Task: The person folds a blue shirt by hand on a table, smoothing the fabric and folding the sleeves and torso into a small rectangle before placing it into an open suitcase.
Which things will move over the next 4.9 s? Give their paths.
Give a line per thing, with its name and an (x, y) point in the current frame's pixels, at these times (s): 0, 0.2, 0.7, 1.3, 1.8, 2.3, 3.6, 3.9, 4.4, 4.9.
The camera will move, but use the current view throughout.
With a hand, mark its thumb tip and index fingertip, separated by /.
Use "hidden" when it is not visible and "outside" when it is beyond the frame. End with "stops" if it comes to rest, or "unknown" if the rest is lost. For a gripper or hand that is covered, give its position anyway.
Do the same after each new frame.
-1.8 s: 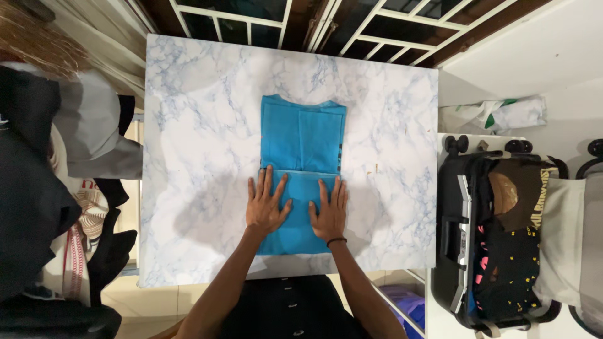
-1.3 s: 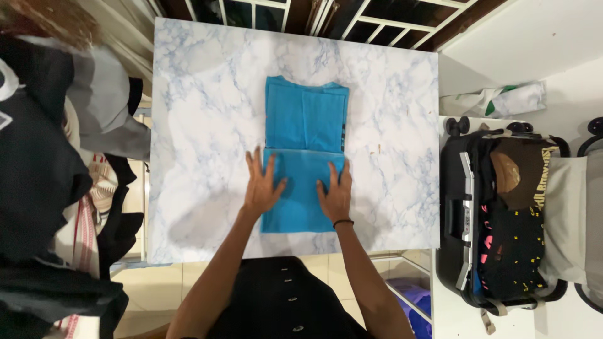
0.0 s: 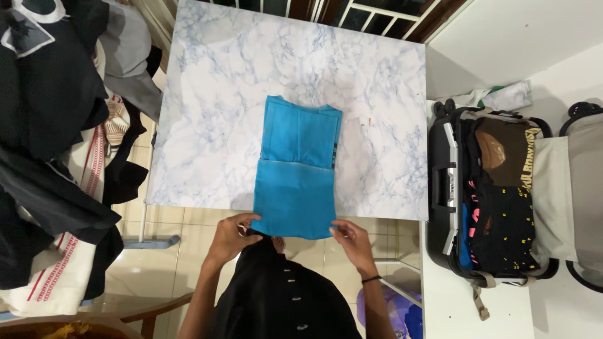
blue printed T-shirt: (297, 168) (299, 161) (302, 138) (297, 129) (296, 134) stops
left hand: (259, 235)/(258, 217) (258, 206)/(260, 194) (272, 110)/(268, 109) (281, 119)/(279, 108) (295, 147)/(295, 130) (293, 126)/(291, 105) (292, 158)/(288, 136) (301, 140)/(300, 120) (291, 123)/(278, 100) (281, 123)/(265, 96)
right hand: (332, 230)/(332, 222) (339, 224)/(340, 206) (343, 131)/(345, 133) (320, 129)/(324, 117) (302, 144)/(304, 130) (309, 128)/(314, 111) (312, 157)/(317, 142) (318, 136)/(318, 119) (311, 124)/(328, 108) (316, 129)/(336, 112)

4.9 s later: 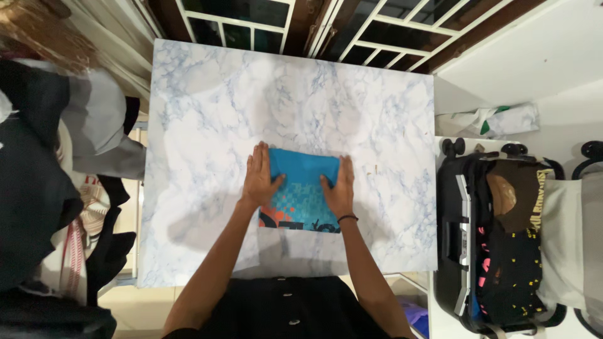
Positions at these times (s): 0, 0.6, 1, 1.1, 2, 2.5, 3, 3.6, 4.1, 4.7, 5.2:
blue printed T-shirt: (301, 190) (305, 197) (308, 201) (311, 204) (325, 206) (321, 204) (319, 198) (325, 200) stops
left hand: (283, 175)/(263, 145) (271, 224)/(271, 207) (276, 216)/(272, 203) (291, 211)/(287, 198) (269, 209)/(262, 198) (291, 185)/(287, 169) (285, 165)/(283, 157) (330, 223)/(324, 201) (324, 218)/(315, 197) (317, 195)/(298, 170) (314, 192)/(297, 166)
right hand: (322, 177)/(343, 157) (332, 213)/(344, 210) (333, 212)/(337, 195) (334, 214)/(342, 193) (318, 237)/(318, 220) (361, 196)/(369, 185) (359, 171)/(363, 167) (331, 217)/(336, 196) (336, 216)/(344, 197) (343, 194)/(356, 174) (344, 189)/(357, 168)

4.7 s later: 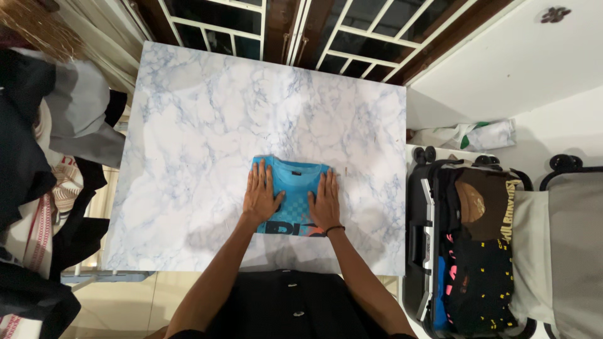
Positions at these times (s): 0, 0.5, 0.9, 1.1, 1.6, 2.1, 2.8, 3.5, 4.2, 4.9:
blue printed T-shirt: (292, 197) (293, 194) (289, 194) (293, 202) (313, 212) (301, 216) (297, 222) (301, 221) stops
left hand: (284, 191)/(267, 166) (282, 189)/(266, 163) (253, 205)/(243, 185) (269, 228)/(267, 212) (275, 204)/(279, 197) (271, 254)/(277, 247) (276, 183)/(274, 179) (271, 183)/(270, 180) (274, 179)/(272, 177) (273, 180)/(273, 177)
right hand: (310, 192)/(323, 173) (311, 187)/(325, 168) (316, 207)/(334, 193) (324, 216)/(344, 202) (323, 237)/(334, 235) (333, 229)/(346, 218) (319, 205)/(328, 191) (307, 181)/(315, 183) (328, 173)/(332, 176) (338, 179)/(340, 178)

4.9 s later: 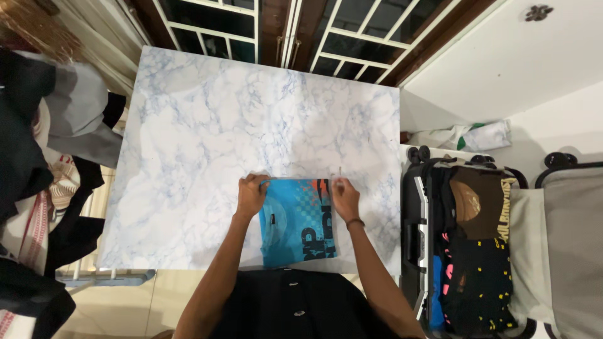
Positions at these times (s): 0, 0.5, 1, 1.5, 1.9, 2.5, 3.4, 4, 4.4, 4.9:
blue printed T-shirt: (298, 221) (291, 223) (278, 227) (277, 227) (278, 229) (282, 228) (278, 230) (261, 231) stops
left hand: (268, 184)/(269, 181) (250, 214)/(250, 201) (247, 196)/(243, 186) (260, 195)/(255, 192) (259, 195)/(254, 195) (259, 195)/(256, 194) (256, 194)/(251, 192) (221, 230)/(218, 225) (238, 188)/(239, 185) (239, 188)/(238, 188)
right hand: (333, 182)/(335, 181) (316, 207)/(321, 203) (281, 196)/(281, 188) (261, 196)/(262, 192) (277, 194)/(280, 193) (304, 198)/(309, 198) (308, 217)/(319, 219) (265, 203)/(265, 191) (246, 190)/(247, 189) (293, 201)/(297, 205)

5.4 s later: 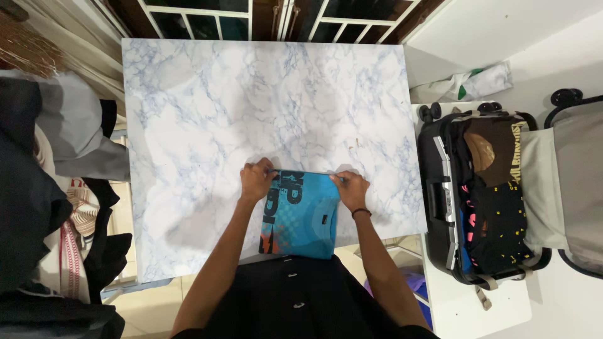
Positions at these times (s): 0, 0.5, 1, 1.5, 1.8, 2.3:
blue printed T-shirt: (301, 214) (302, 215) (305, 202) (332, 189) (333, 184) (327, 188)
left hand: (274, 172)/(270, 169) (287, 209)/(267, 189) (289, 188)/(288, 173) (352, 178)/(364, 174) (317, 179)/(302, 164) (312, 193)/(292, 189)
right hand: (330, 177)/(336, 177) (311, 186)/(316, 174) (353, 188)/(355, 178) (376, 187)/(388, 173) (362, 188)/(377, 169) (355, 194)/(360, 179)

